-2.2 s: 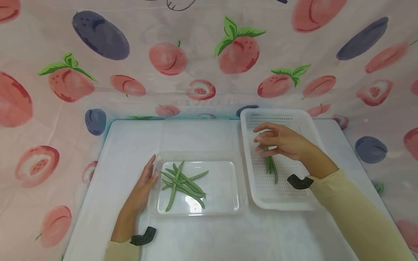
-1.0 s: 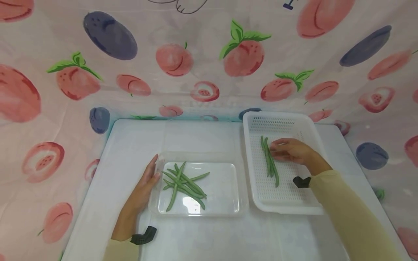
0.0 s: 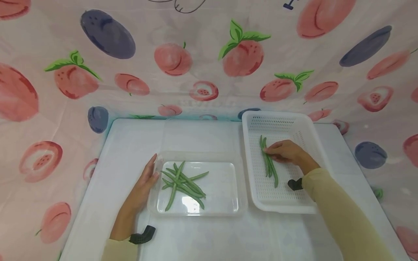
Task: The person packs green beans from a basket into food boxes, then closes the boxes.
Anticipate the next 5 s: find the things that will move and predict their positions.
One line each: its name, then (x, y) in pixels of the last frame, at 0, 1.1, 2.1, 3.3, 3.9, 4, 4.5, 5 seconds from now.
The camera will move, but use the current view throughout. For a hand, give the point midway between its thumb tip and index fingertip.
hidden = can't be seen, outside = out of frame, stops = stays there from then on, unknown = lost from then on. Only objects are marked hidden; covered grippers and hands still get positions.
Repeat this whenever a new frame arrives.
long curved green bean: (271, 162) (274, 163) (269, 157) (249, 157) (234, 157) (232, 157) (222, 159) (215, 163)
right hand: (266, 152) (268, 150) (264, 142) (242, 148) (227, 145) (224, 146) (215, 150) (208, 157)

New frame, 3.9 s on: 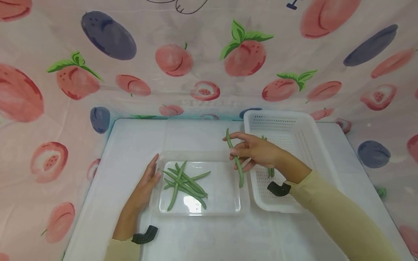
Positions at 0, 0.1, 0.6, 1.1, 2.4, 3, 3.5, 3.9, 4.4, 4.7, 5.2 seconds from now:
long curved green bean: (236, 157) (233, 157) (224, 159) (216, 163) (210, 164) (209, 182) stops
right hand: (228, 146) (226, 147) (217, 151) (209, 157) (205, 158) (207, 162) (222, 152) (244, 140) (265, 138) (271, 139) (270, 144)

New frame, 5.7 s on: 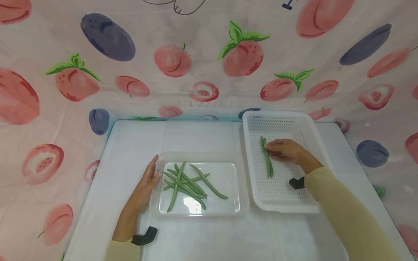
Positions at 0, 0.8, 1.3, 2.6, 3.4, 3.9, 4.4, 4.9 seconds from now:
green bean: (268, 157) (268, 157) (267, 154) (263, 151) (238, 161) (223, 166) (215, 167) (211, 168)
right hand: (266, 147) (265, 150) (266, 147) (258, 143) (232, 153) (217, 156) (208, 160) (205, 160)

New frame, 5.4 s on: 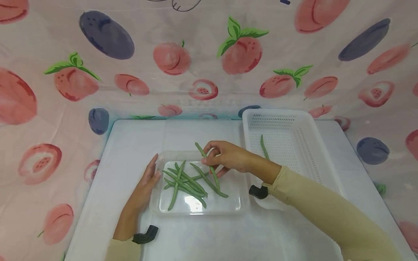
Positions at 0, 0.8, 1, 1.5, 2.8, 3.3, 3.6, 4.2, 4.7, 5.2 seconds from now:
green bean: (211, 166) (206, 181) (211, 188) stops
right hand: (204, 159) (204, 161) (209, 158) (236, 144) (268, 145) (265, 148) (265, 148) (265, 153) (266, 151) (263, 147)

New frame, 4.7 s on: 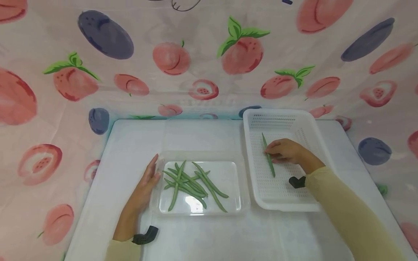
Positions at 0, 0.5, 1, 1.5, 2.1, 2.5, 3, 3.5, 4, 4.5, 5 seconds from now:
green bean: (268, 155) (267, 155) (264, 150) (251, 155) (233, 160) (224, 164) (220, 167) (219, 167) (216, 168) (206, 187) (206, 187)
right hand: (266, 152) (263, 147) (261, 143) (247, 147) (229, 152) (218, 155) (214, 158) (213, 160) (212, 161) (213, 162) (221, 158)

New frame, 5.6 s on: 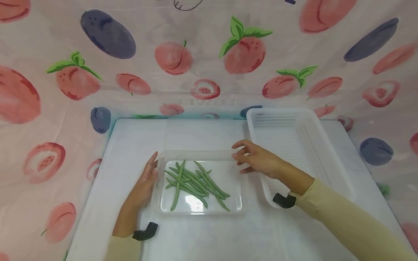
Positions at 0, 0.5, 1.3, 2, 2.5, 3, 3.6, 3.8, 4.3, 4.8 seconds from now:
white plastic basket: (295, 155) (306, 150) stops
clear hinged food box lid: (202, 133) (202, 133) (202, 133) (202, 132) (201, 130) (200, 124) (200, 122) (201, 126) (201, 133) (198, 147)
left hand: (159, 160) (157, 139) (170, 124) (178, 128) (178, 124) (167, 113) (166, 115) (164, 115) (154, 115) (159, 131)
right hand: (233, 153) (241, 145) (233, 119) (224, 126) (225, 123) (231, 116) (237, 111) (243, 108) (251, 114) (239, 139)

